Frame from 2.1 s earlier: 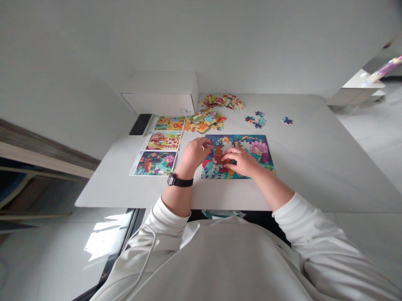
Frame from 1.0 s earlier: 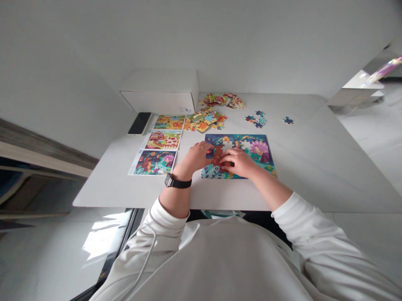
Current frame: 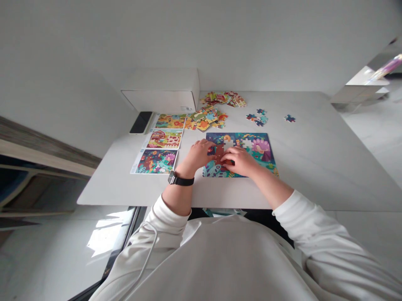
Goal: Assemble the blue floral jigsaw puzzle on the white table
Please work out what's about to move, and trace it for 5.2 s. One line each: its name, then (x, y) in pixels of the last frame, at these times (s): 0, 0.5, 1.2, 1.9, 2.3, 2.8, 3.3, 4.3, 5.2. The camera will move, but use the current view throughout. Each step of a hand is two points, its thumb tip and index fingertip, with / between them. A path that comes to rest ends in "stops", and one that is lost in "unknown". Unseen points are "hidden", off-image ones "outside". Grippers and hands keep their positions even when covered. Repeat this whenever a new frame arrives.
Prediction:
navy puzzle piece with orange marks: (251, 116) (251, 116) (251, 116) (251, 116) (251, 116) (251, 116) (251, 117) (244, 128) (231, 145)
left hand: (214, 157)/(215, 147) (213, 157)/(215, 148) (217, 158)/(216, 148) (216, 166)/(218, 148) (217, 153)/(217, 147) (216, 138)/(210, 151) (213, 134)/(209, 149) (220, 135)/(216, 146) (230, 145)/(224, 148)
right hand: (223, 165)/(220, 162) (222, 166)/(219, 164) (225, 166)/(219, 164) (226, 173)/(220, 169) (228, 167)/(222, 160) (263, 127)/(260, 125) (249, 121)/(255, 119) (248, 132)/(250, 127) (232, 146)/(234, 141)

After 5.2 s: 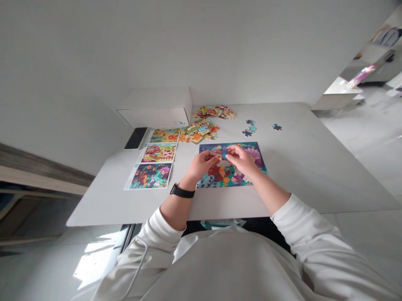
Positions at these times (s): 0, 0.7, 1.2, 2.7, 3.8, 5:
navy puzzle piece with orange marks: (223, 156) (222, 159) stops
left hand: (222, 156)/(217, 159) (220, 157)/(217, 160) (211, 159)/(214, 157) (217, 165)/(218, 161) (219, 163)/(216, 161) (210, 151)/(210, 154)
right hand: (225, 156)/(226, 151) (227, 160)/(222, 157) (227, 165)/(222, 162) (228, 166)/(223, 167) (227, 167)/(227, 168) (252, 128)/(255, 127)

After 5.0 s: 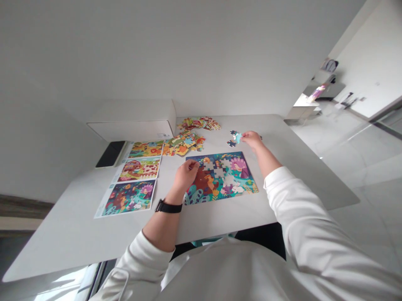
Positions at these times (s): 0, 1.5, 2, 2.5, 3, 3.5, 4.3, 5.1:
turquoise puzzle piece: (238, 137) (231, 172) (230, 174) stops
left hand: (197, 164)/(198, 167) (220, 187)/(224, 177) (223, 190)/(226, 182) stops
right hand: (236, 139)/(239, 138) (230, 174)/(233, 170) (228, 179)/(232, 175) (230, 177)/(230, 177) (230, 178)/(231, 176) (230, 177)/(232, 175) (229, 174)/(232, 174) (228, 174)/(231, 174)

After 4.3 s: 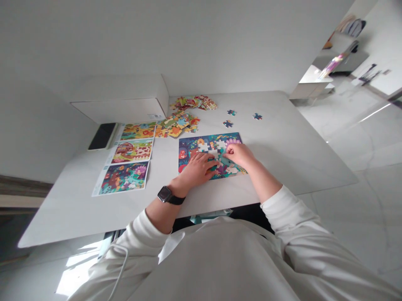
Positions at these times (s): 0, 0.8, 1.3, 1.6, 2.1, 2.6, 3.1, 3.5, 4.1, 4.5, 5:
dark blue puzzle piece: (228, 124) (228, 124) (228, 124) (228, 124) (228, 124) (228, 124) (228, 124) (228, 124) (210, 141) (205, 149) (204, 150)
left hand: (216, 171)/(219, 165) (217, 172)/(220, 166) (221, 178)/(223, 167) (223, 180)/(224, 167) (222, 180)/(225, 168) (198, 150)/(201, 153) (178, 135)/(180, 153) (179, 135)/(185, 149) (194, 143)/(192, 142) (202, 152)/(199, 143) (200, 152)/(199, 143)
right hand: (224, 156)/(227, 156) (223, 157)/(226, 156) (227, 162)/(227, 159) (229, 165)/(227, 160) (230, 165)/(229, 161) (225, 152)/(227, 150) (228, 128)/(233, 126) (228, 129)/(231, 124) (211, 143)/(213, 138) (208, 154)/(206, 143) (208, 154)/(204, 143)

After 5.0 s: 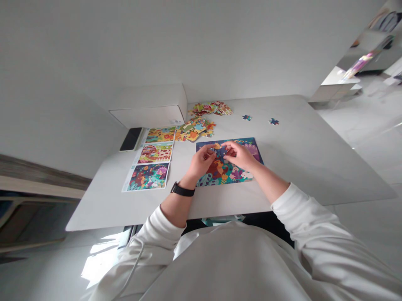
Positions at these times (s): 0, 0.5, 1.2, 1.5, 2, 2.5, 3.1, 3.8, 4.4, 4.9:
dark blue puzzle piece: (220, 153) (220, 153) (226, 138) (219, 151) (219, 153) (219, 152) (218, 153) (219, 153) hidden hidden
left hand: (217, 155)/(216, 147) (216, 156)/(216, 147) (210, 156)/(210, 143) (213, 159)/(212, 148) (215, 162)/(216, 154) (214, 162)/(216, 154) (218, 164)/(219, 155) (220, 164)/(220, 153) (226, 163)/(225, 151) (226, 163)/(225, 148)
right hand: (224, 157)/(221, 147) (226, 156)/(220, 151) (231, 143)/(227, 139) (224, 153)/(219, 152) (224, 154)/(218, 153) (223, 154)/(218, 155) (222, 157)/(217, 154) (223, 158)/(219, 155) (232, 152)/(229, 148) (233, 152)/(232, 146)

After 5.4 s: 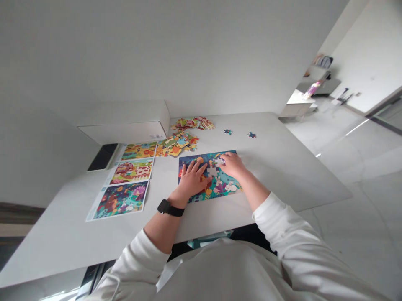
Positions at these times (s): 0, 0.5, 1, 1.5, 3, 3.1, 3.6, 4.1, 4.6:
blue and teal puzzle piece: (252, 135) (252, 135) (253, 134) (253, 134) (208, 165) (209, 165) (206, 164) (213, 159) (215, 164)
left hand: (211, 177)/(210, 164) (209, 180)/(208, 167) (204, 172)/(206, 166) (202, 166)/(204, 163) (206, 165)/(202, 170) (207, 166)/(204, 171) (205, 165)/(202, 170) (204, 163)/(201, 169) (196, 158)/(197, 168)
right hand: (220, 164)/(220, 158) (226, 155)/(225, 153) (257, 139)/(258, 137) (253, 138)/(257, 136) (211, 164)/(214, 162) (212, 162)/(214, 161) (214, 169)/(209, 164) (220, 162)/(215, 158) (221, 168)/(217, 166)

